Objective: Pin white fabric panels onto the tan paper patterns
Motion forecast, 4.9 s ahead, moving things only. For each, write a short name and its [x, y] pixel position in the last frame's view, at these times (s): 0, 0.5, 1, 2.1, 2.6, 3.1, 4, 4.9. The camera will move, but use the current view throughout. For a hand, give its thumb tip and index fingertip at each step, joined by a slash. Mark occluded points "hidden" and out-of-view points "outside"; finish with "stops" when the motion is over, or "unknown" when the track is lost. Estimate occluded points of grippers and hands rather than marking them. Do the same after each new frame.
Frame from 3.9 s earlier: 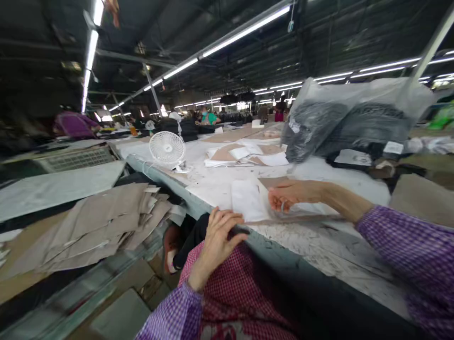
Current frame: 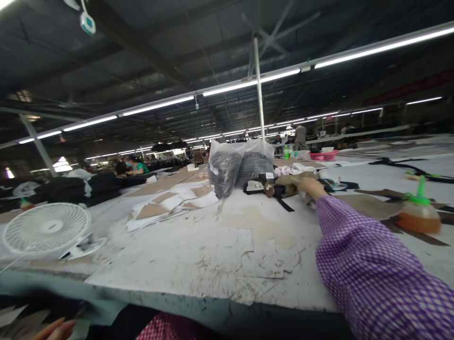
tan fabric panel with white backing: hidden [257, 160] [218, 249] [187, 329] [190, 320] [193, 338] outside outside

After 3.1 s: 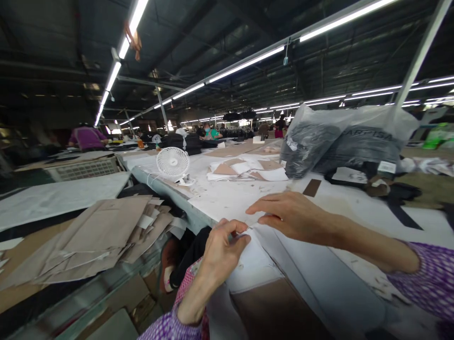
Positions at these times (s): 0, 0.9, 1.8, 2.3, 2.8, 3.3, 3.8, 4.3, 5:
tan fabric panel with white backing: [273, 283] [273, 304] [272, 305] [275, 304] [274, 293] [276, 291] [279, 293] [286, 282] [286, 288]
translucent white strip: hidden hidden hidden hidden hidden [313, 221] [313, 221] [316, 218] [317, 209]
left hand: [252, 236]/[251, 235] [259, 250]/[254, 251] [248, 257]/[251, 258] [256, 251]/[251, 261] [254, 242]/[242, 258] [258, 246]/[252, 253] [256, 250]/[254, 255] [262, 228]/[254, 242] [258, 237]/[255, 249]
right hand: [261, 218]/[247, 215] [258, 242]/[256, 240] [255, 247]/[251, 245] [253, 248]/[250, 245] [289, 194]/[289, 195] [301, 207]/[306, 207] [305, 220]/[303, 216] [298, 207]/[304, 208] [307, 179]/[308, 187]

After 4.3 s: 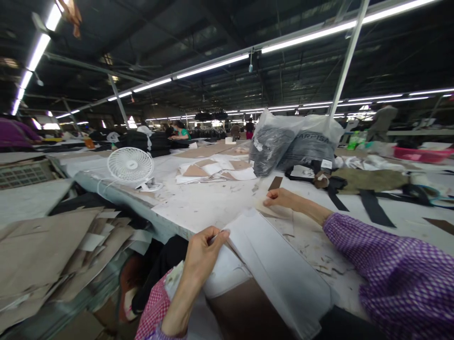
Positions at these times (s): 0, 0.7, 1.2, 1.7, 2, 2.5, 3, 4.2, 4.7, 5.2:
tan fabric panel with white backing: [252, 279] [252, 285] [243, 289] [243, 291] [245, 292] [241, 294] [237, 298] [238, 298] [241, 296] [243, 300]
translucent white strip: [278, 212] [278, 203] [257, 270] [264, 274] [260, 276] [253, 274] [244, 296] [249, 292] [249, 293] [255, 298]
left hand: [229, 229]/[222, 244] [225, 239]/[224, 251] [223, 235]/[223, 250] [221, 232]/[221, 249] [221, 232]/[221, 252] [216, 233]/[217, 258] [209, 231]/[228, 255] [226, 250]/[228, 264] [227, 252]/[228, 262] [230, 256]/[236, 262]
right hand: [263, 203]/[268, 203] [269, 177]/[271, 184] [237, 235]/[235, 231] [233, 233]/[237, 227] [235, 244]/[239, 246] [230, 245]/[236, 243] [229, 263]/[226, 269] [232, 258]/[227, 264] [235, 262]/[235, 253] [234, 254]/[231, 250]

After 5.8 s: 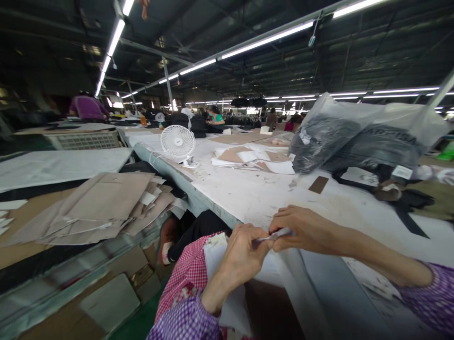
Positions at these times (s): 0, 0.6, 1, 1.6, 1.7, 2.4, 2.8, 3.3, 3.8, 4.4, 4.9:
tan fabric panel with white backing: [280, 286] [277, 261] [272, 262] [284, 286] [284, 286] [285, 292] [286, 286] [276, 269] [287, 255] [273, 253] [275, 254]
translucent white strip: [298, 288] [320, 246] [310, 246] hidden hidden hidden hidden [307, 242] [309, 222] [299, 225] [303, 225]
left hand: [268, 236]/[268, 246] [230, 231]/[226, 234] [225, 237]/[222, 242] [232, 246]/[227, 251] [231, 247]/[227, 251] [233, 250]/[230, 256] [228, 244]/[228, 248] [225, 246]/[213, 258] [247, 228]/[238, 240] [231, 229]/[224, 222] [230, 228]/[224, 221]
right hand: [272, 247]/[274, 241] [272, 193]/[272, 202] [263, 193]/[259, 200] [229, 256]/[236, 252] [232, 253]/[235, 253] [240, 249]/[240, 257] [236, 248]/[237, 253] [306, 206]/[306, 210] [313, 205]/[314, 207] [338, 192]/[337, 196] unknown

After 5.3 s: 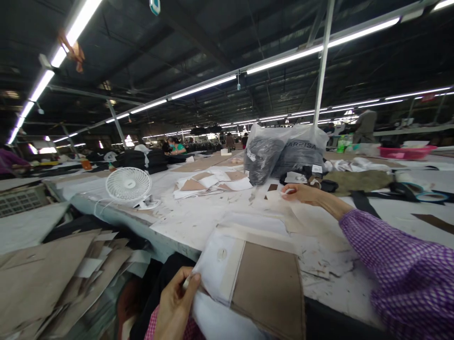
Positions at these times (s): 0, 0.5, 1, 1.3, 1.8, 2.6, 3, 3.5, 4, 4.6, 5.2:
tan fabric panel with white backing: [246, 277] [244, 286] [247, 288] [244, 287] [243, 294] [241, 296] [243, 291] [244, 291] [245, 298] [247, 287] [244, 287]
translucent white strip: [259, 235] hidden hidden hidden hidden [243, 249] [244, 246] [245, 247] hidden hidden hidden
translucent white strip: [285, 212] [261, 252] [258, 257] [254, 271] [244, 304] [232, 323] [233, 325] [233, 325] [226, 332] [227, 325] [228, 323]
left hand: [200, 271]/[199, 286] [198, 270]/[206, 268] [199, 273]/[200, 281] [196, 273]/[198, 286] [185, 273]/[196, 292] [182, 270]/[201, 285] [183, 270]/[201, 287] [193, 277]/[200, 294] [202, 280]/[198, 299] [189, 283]/[193, 306] [188, 283]/[190, 293]
right hand: [281, 198]/[282, 195] [232, 248]/[235, 250] [230, 253]/[239, 250] [226, 270]/[216, 260] [214, 297]/[212, 301] [208, 295]/[202, 301] [209, 295]/[203, 298] [209, 298]/[204, 302] [197, 278]/[189, 279] [200, 285]/[190, 282] [195, 297]/[203, 285]

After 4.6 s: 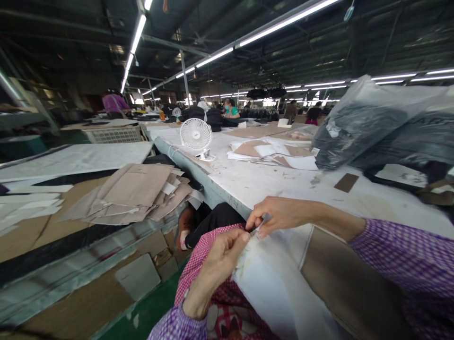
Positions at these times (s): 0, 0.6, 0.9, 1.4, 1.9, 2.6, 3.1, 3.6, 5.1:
tan fabric panel with white backing: [316, 266] [313, 265] [281, 205] [248, 193] [248, 187] [258, 199] [260, 200] [264, 203] [270, 203]
translucent white strip: [284, 283] [287, 283] [236, 197] [227, 191] [223, 181] [232, 202] [234, 202] [240, 204] [247, 206]
left hand: [254, 233]/[250, 251] [253, 232]/[248, 240] [208, 211]/[201, 201] [270, 224]/[265, 204] [242, 215]/[244, 200] [310, 233]/[311, 241] [315, 235]/[318, 231] [315, 226]/[315, 232] [317, 231]/[319, 231]
right hand: [259, 239]/[246, 232] [254, 245]/[259, 240] [259, 154]/[262, 157] [297, 195]/[304, 213] [317, 203]/[306, 201] [342, 221]/[327, 222] [338, 228]/[322, 228] [330, 231]/[325, 231] [333, 228]/[328, 230]

